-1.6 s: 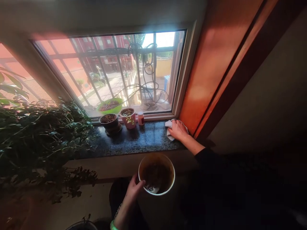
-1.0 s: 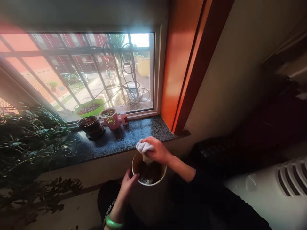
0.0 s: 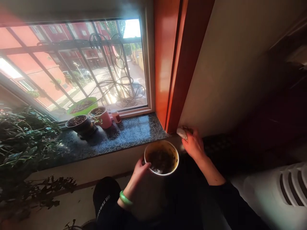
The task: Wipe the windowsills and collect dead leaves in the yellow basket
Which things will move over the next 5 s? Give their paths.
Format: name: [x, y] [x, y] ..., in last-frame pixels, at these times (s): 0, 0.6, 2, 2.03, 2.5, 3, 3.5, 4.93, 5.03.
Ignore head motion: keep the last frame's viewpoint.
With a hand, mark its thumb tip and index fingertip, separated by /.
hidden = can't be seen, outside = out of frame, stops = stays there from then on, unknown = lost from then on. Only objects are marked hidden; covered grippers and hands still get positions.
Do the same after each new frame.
yellow paper bowl: [162, 158] [151, 163] [141, 168] [140, 168] [138, 168] [138, 170] [133, 171] [131, 174] [130, 173]
white wiping cloth: [182, 133] [151, 144] [129, 128] [125, 131] [144, 129] [144, 121] [136, 118] [124, 152] [135, 133]
left hand: [151, 163]/[148, 154] [142, 169]/[140, 160] [129, 176]/[129, 167] [129, 176]/[129, 168] [126, 177]/[126, 170] [125, 178]/[125, 170] [121, 181]/[121, 173] [119, 181]/[118, 174] [119, 183]/[117, 175]
right hand: [182, 138]/[179, 131] [157, 148]/[150, 141] [130, 130]/[131, 126] [128, 133]/[128, 129] [145, 134]/[143, 130] [143, 119]/[145, 116] [139, 121]/[135, 117] [130, 147]/[124, 146] [138, 134]/[134, 132]

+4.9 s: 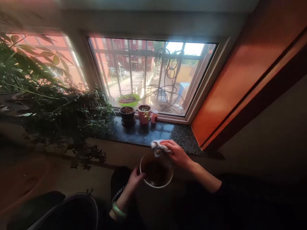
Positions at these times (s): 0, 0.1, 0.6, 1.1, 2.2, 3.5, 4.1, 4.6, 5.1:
yellow paper bowl: [156, 171] [155, 170] [151, 170] hidden [155, 179] [133, 167] [121, 162] stops
white wiping cloth: [160, 149] [172, 136] [143, 148] [155, 138] [172, 162] [125, 136] [107, 147] [115, 136] [109, 128]
right hand: [167, 147]/[161, 143] [175, 138]/[171, 134] [148, 150]/[142, 149] [155, 139]/[154, 134] [173, 170]/[161, 172] [125, 141]/[125, 133] [115, 146]/[107, 147] [115, 141]/[116, 133] [106, 129]/[109, 126]

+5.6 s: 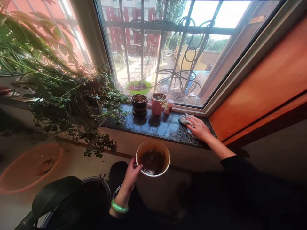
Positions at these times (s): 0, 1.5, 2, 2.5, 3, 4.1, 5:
yellow paper bowl: [153, 158] [169, 164] [163, 164] [166, 162] [164, 162] [158, 160] [170, 166]
white wiping cloth: [186, 123] [201, 133] [163, 141] [193, 122] [186, 118] [189, 139] [197, 131]
left hand: [145, 164]/[139, 156] [159, 167]/[154, 158] [155, 165]/[149, 157] [158, 164]/[154, 156] [155, 164]/[151, 156] [151, 166]/[146, 157] [161, 167]/[154, 158]
right hand: [187, 125]/[185, 120] [199, 136]/[200, 131] [169, 144]/[163, 139] [191, 121]/[192, 117] [187, 118]/[186, 115] [188, 144]/[187, 135] [199, 134]/[196, 127]

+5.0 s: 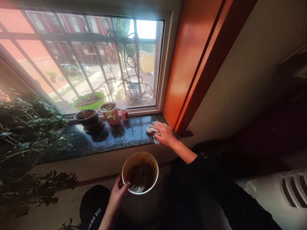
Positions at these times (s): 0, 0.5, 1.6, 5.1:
yellow paper bowl: [140, 172] [145, 172] [134, 174] [135, 177]
white wiping cloth: [153, 130] [189, 145] [136, 133] [118, 142]
pink pot with small succulent: [110, 113] [110, 113] [110, 113] [156, 117]
left hand: [130, 179]/[124, 172] [136, 181]/[130, 171] [120, 184]/[119, 168] [121, 188]/[120, 171]
right hand: [155, 132]/[152, 127] [192, 143]/[188, 138] [137, 132]/[136, 126] [149, 119]/[156, 114]

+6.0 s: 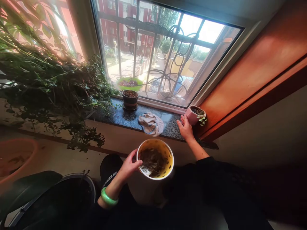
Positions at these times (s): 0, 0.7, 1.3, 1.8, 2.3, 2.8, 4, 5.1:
yellow paper bowl: [155, 159] [148, 156] [145, 153] [150, 156] [150, 156] [149, 156] [120, 145] [112, 141]
white wiping cloth: [151, 124] [151, 124] [151, 124] [151, 124] [151, 124] [151, 124] [118, 131] [110, 118]
black flowerpot with saucer: [130, 100] [130, 100] [144, 103] [176, 111] stops
left hand: [144, 161]/[141, 149] [135, 159]/[134, 148] [133, 157]/[131, 146] [138, 159]/[135, 148] [138, 159]/[135, 148] [138, 159]/[135, 148] [112, 149]/[107, 144] [102, 148]/[98, 143]
right hand: [177, 121]/[183, 114] [125, 105]/[141, 96] [141, 106]/[151, 99] [169, 112]/[181, 109] [165, 113]/[166, 108] [157, 121]/[160, 111] [127, 132]/[117, 131] [109, 119]/[105, 117]

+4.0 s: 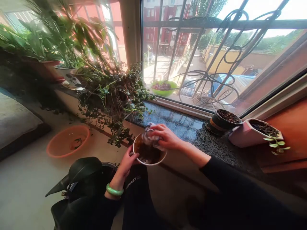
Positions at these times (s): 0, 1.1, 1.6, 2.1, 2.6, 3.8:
yellow paper bowl: [150, 149] [142, 143] [145, 148] [148, 148] [149, 153] [162, 166]
white wiping cloth: [150, 135] [143, 120] [152, 141] [163, 123] [186, 155] [182, 157]
left hand: [142, 152]/[138, 144] [133, 148]/[130, 142] [137, 152]/[134, 144] [139, 153]/[135, 145] [139, 159]/[136, 148] [151, 175]/[146, 156]
right hand: [159, 138]/[149, 135] [141, 121]/[138, 119] [160, 142]/[150, 138] [163, 132]/[163, 124] [181, 145]/[174, 151] [177, 162]/[176, 155]

